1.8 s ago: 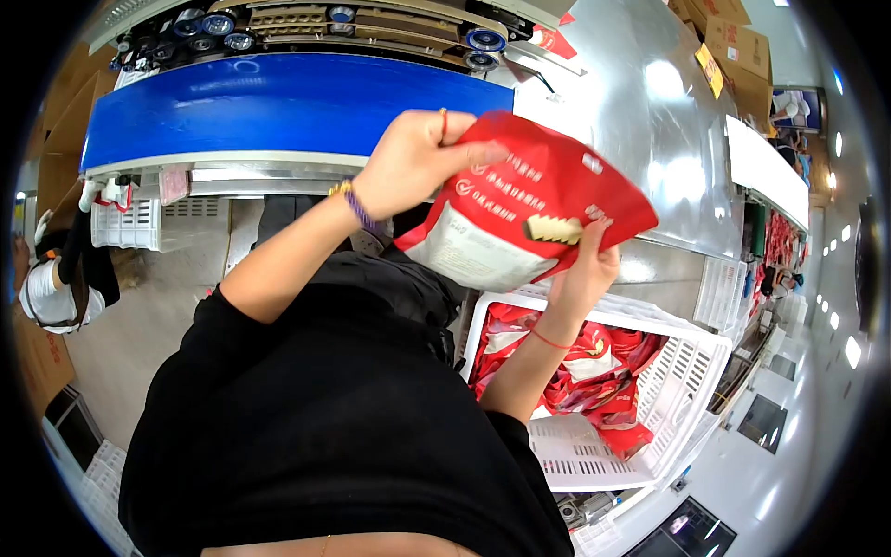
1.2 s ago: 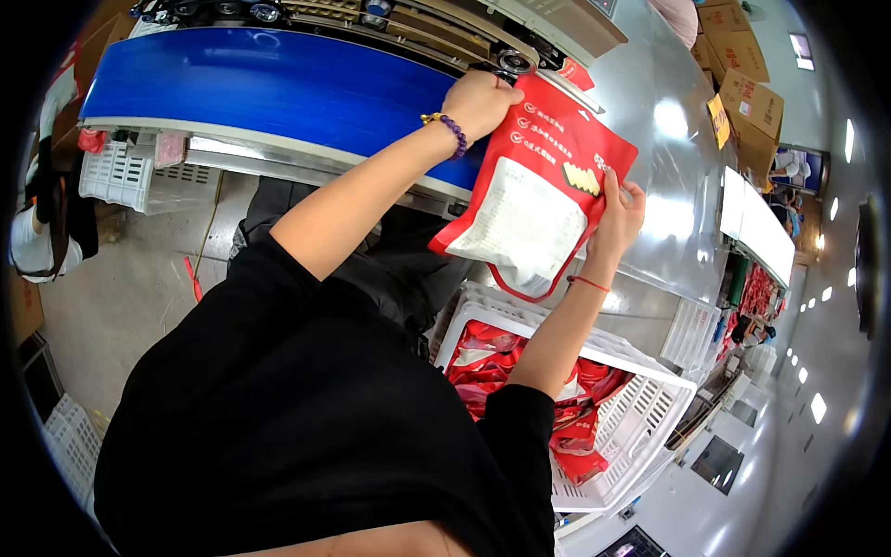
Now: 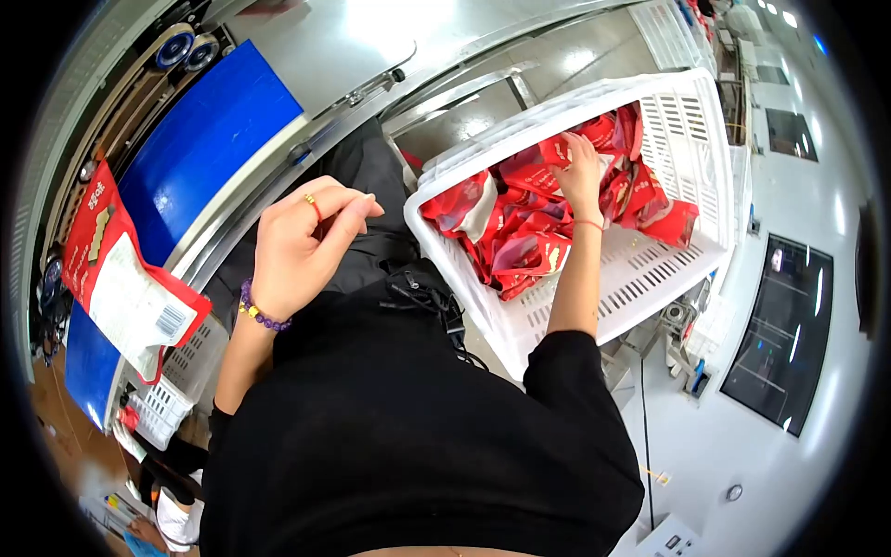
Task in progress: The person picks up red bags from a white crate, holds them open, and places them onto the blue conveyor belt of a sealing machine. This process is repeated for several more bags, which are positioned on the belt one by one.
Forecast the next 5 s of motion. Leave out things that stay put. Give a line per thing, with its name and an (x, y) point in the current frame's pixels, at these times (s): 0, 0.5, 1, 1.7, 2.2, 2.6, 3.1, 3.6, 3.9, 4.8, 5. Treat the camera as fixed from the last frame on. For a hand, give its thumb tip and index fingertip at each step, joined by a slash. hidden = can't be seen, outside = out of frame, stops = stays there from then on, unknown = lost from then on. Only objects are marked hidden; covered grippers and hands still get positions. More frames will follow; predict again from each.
red snack bag: (568, 153) (571, 183) (224, 238) (177, 274) (88, 232) (130, 216) hidden hidden hidden hidden hidden
red snack bag: hidden hidden hidden hidden hidden hidden hidden (620, 141) (655, 141) (177, 283) (138, 280)
left hand: (362, 200)/(369, 207) (410, 252)/(396, 157) (258, 262)/(231, 205) (168, 229)/(203, 210) (223, 42)/(240, 54) (137, 119)/(160, 136) (283, 264)/(294, 269) (374, 210)/(380, 221) (377, 197)/(380, 193) (252, 220)/(241, 178) (202, 128)/(239, 140)
right hand: (563, 154)/(566, 131) (620, 186)/(625, 187) (367, 358)/(462, 152) (377, 146)/(362, 124) outside (285, 1)/outside (364, 20)/(369, 13) (624, 140)/(629, 143) (685, 156)/(683, 156) (361, 162)/(378, 108) (392, 73)/(390, 49)

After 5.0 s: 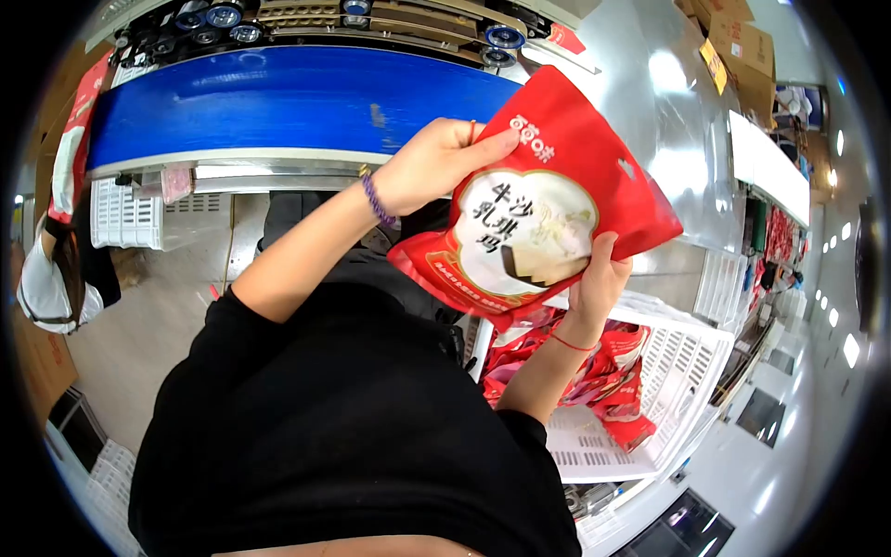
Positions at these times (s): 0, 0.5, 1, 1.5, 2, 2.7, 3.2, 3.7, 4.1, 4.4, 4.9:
red snack bag: (532, 209) (563, 161) (477, 134) (420, 120) (420, 120) (420, 120) (420, 120) hidden hidden hidden hidden
red snack bag: hidden hidden hidden hidden (637, 338) (549, 318) (470, 206) (547, 132) (555, 119) (480, 114) hidden
left hand: (518, 136)/(518, 167) (530, 78)/(525, 97) (412, 35)/(410, 67) (515, 260)/(508, 268) (527, 274)/(517, 278) (492, 318)/(525, 259) (472, 229)/(487, 198) (511, 107)/(501, 106) (510, 58)/(504, 72) (430, 30)/(429, 53) (507, 184)/(506, 207)
right hand: (605, 222)/(610, 205) (628, 144)/(629, 143) (577, 97)/(597, 113) (653, 284)/(646, 280) (628, 331)/(628, 336) (639, 414)/(642, 377) (523, 263)/(564, 230) (609, 180)/(603, 175) (620, 122)/(628, 130) (579, 82)/(593, 102) (581, 299)/(575, 296)

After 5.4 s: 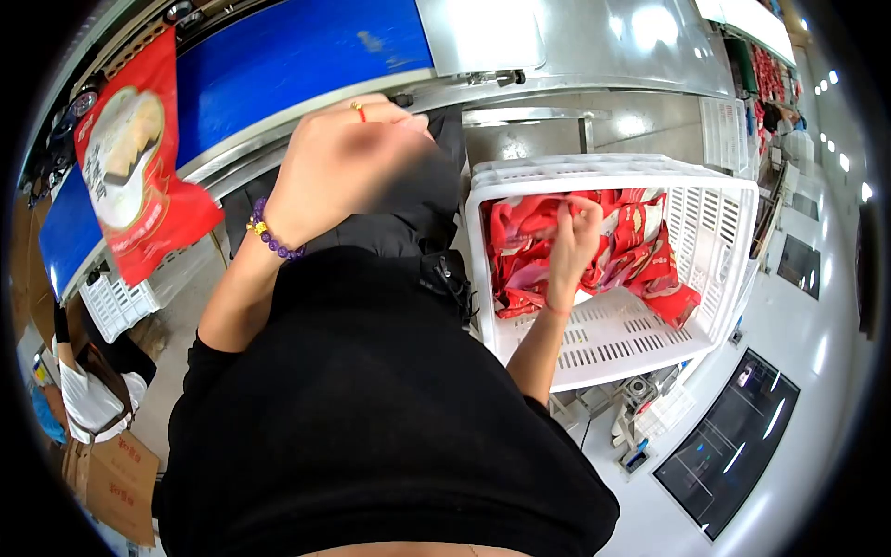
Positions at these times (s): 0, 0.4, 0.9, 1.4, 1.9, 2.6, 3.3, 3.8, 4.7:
red snack bag: (550, 223) (500, 198) (384, 125) (435, 87) (463, 36) (295, 69) stops
red snack bag: (671, 301) (671, 301) (671, 301) (671, 301) (671, 301) (671, 301) (677, 298) (689, 315) (438, 104)
left hand: (413, 131)/(419, 145) (453, 261)/(460, 100) (352, 156)/(332, 67) (342, 34)/(374, 43) outside (242, 94)/(267, 128) (509, 151)/(490, 179) (506, 148)/(497, 163) (377, 127)/(368, 83)
right hand: (565, 205)/(569, 198) (591, 187)/(622, 139) (399, 205)/(427, 99) (547, 73)/(520, 70) outside outside (675, 298)/(679, 311) (718, 340)/(715, 347) (474, 114)/(481, 93)

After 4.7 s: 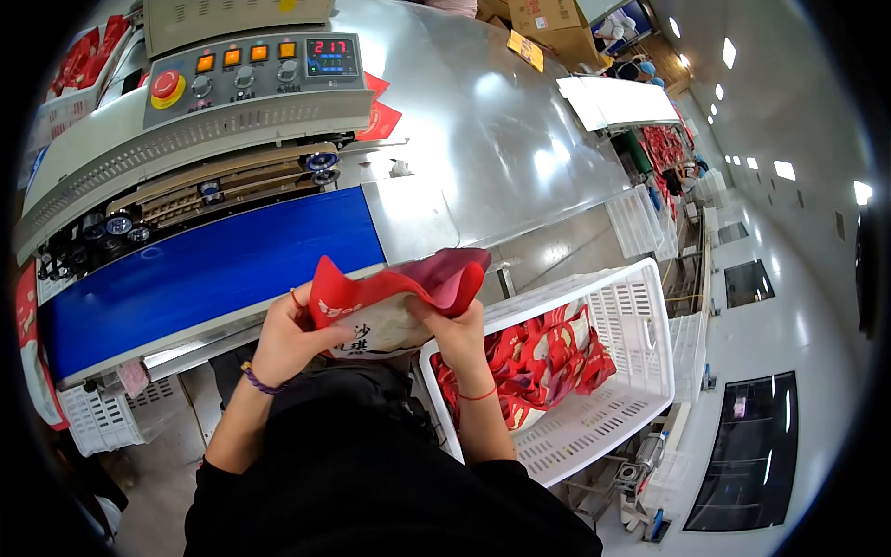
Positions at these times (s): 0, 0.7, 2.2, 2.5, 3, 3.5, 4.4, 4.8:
red snack bag: (390, 309) (401, 242) (363, 290) (363, 290) (363, 290) (363, 290) hidden hidden
red snack bag: hidden hidden (601, 346) (591, 350) (600, 335) (431, 304) (461, 268) (447, 262)
left hand: (348, 320)/(338, 287) (364, 194)/(362, 206) (493, 338)/(491, 341) (480, 324)/(475, 331) (504, 350)/(512, 308) (413, 309)/(406, 286) (412, 236)/(397, 249) (388, 202)/(389, 211)
right hand: (410, 301)/(413, 285) (467, 190)/(476, 190) (597, 352)/(603, 355) (593, 351)/(594, 353) (610, 322)/(612, 326) (518, 298)/(555, 271) (496, 235)/(493, 230) (477, 198)/(491, 199)

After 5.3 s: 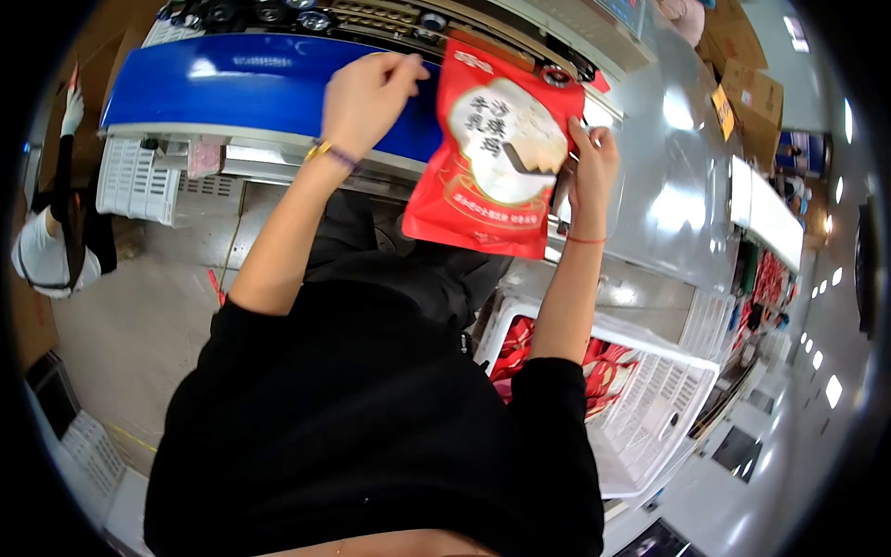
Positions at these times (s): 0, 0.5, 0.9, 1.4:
red snack bag: (497, 146) (433, 146) stops
red snack bag: hidden (621, 360) (597, 365) (593, 362)
left hand: (415, 57)/(415, 72) (526, 285)/(523, 293) (513, 267)/(508, 272) (488, 264)/(484, 267)
right hand: (576, 119)/(590, 139) (598, 384)/(595, 393) (585, 372)/(578, 377) (581, 376)/(589, 380)

